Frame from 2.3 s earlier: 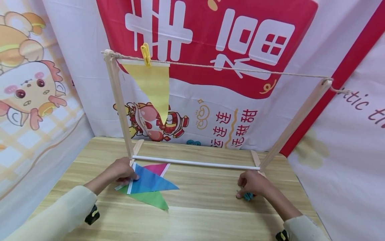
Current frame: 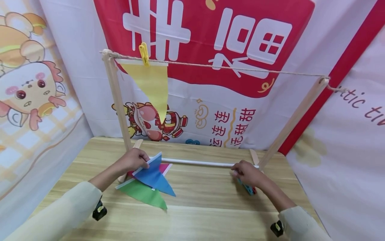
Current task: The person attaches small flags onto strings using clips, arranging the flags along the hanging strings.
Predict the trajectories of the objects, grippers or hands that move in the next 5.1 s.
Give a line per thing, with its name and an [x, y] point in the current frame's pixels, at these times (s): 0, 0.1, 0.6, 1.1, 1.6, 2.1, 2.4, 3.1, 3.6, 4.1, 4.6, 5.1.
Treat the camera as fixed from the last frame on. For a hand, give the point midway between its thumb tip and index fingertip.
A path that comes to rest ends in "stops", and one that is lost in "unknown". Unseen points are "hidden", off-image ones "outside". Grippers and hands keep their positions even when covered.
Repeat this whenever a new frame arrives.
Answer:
blue triangular flag: [155, 176] [155, 176] [158, 173] [162, 170] [163, 158] [165, 149] [170, 145] [176, 137] [178, 130] [180, 121] [181, 115] [181, 110]
light blue clothespin: [239, 180] [239, 179] [236, 174] [236, 170] [236, 166] [235, 165] [236, 162] [234, 154] [232, 143] [232, 130] [230, 118] [227, 111]
left hand: [146, 165] [147, 164] [152, 161] [160, 155] [162, 146] [166, 139] [169, 136] [172, 127] [174, 117] [175, 108] [174, 100] [175, 98]
right hand: [229, 171] [229, 171] [229, 169] [228, 167] [227, 164] [227, 160] [227, 158] [226, 151] [225, 141] [225, 128] [222, 115] [219, 107]

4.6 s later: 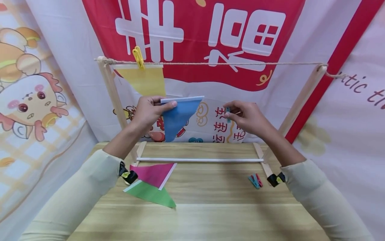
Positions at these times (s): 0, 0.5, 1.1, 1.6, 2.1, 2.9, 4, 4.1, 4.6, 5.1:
blue triangular flag: [179, 115] [179, 110] [180, 108] [178, 103] [179, 100] [181, 95] [183, 92] [183, 90] [182, 88] [182, 87]
light blue clothespin: [228, 114] [225, 107] [221, 96] [216, 87] [211, 77] [202, 67] [195, 55] [193, 55] [190, 54] [187, 57]
left hand: [171, 101] [172, 99] [171, 94] [168, 88] [169, 84] [171, 79] [172, 76] [172, 75] [172, 73] [171, 70]
right hand: [220, 113] [217, 104] [214, 93] [209, 83] [203, 72] [194, 60] [188, 45] [187, 45] [183, 43] [180, 46]

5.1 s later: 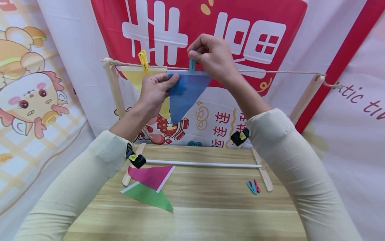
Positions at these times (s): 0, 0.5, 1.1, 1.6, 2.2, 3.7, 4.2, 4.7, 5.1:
left hand: [175, 74] [174, 72] [175, 72] [175, 73] [172, 77] [167, 87] [168, 92] [168, 98] [167, 101]
right hand: [185, 51] [183, 55] [183, 57] [184, 58] [191, 55] [193, 73] [196, 81] [200, 90] [205, 93]

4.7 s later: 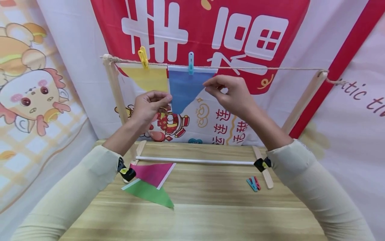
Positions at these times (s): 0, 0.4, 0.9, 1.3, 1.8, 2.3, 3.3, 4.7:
left hand: [168, 95] [167, 98] [165, 103] [165, 109] [166, 115] [168, 121] [165, 132] [163, 152]
right hand: [201, 87] [205, 90] [210, 97] [212, 102] [217, 112] [220, 118] [226, 130] [235, 147]

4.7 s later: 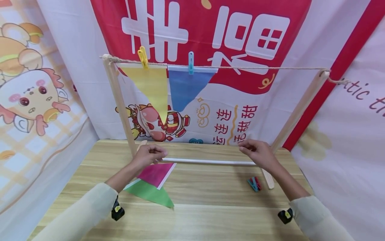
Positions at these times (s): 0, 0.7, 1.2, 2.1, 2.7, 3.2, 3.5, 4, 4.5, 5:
pink triangular flag: [156, 173] [156, 173] [156, 173] [156, 173] [156, 173] [159, 172] [159, 171] [158, 168] [159, 166] [161, 167]
light blue clothespin: [253, 185] [253, 185] [253, 185] [253, 185] [253, 185] [252, 185] [252, 185] [250, 182] [247, 177] [246, 175]
left hand: [164, 152] [161, 160] [163, 166] [163, 172] [163, 176] [163, 179] [163, 179] [160, 178] [157, 171] [157, 165]
right hand: [235, 147] [240, 155] [242, 163] [247, 174] [246, 177] [246, 178] [246, 178] [244, 175] [245, 171] [244, 169]

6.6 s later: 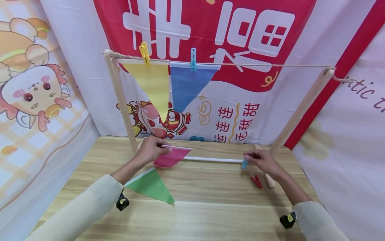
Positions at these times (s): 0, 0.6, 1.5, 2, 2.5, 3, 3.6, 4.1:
pink triangular flag: [171, 157] [175, 150] [179, 145] [186, 139] [192, 134] [197, 132] [203, 128] [209, 124]
light blue clothespin: [245, 163] [244, 155] [244, 145] [243, 139] [241, 134] [240, 129] [240, 123] [239, 117]
left hand: [168, 148] [172, 141] [177, 132] [180, 128] [185, 124] [190, 122] [195, 118] [200, 113]
right hand: [241, 154] [240, 149] [240, 139] [238, 133] [235, 127] [235, 123] [235, 117] [234, 109]

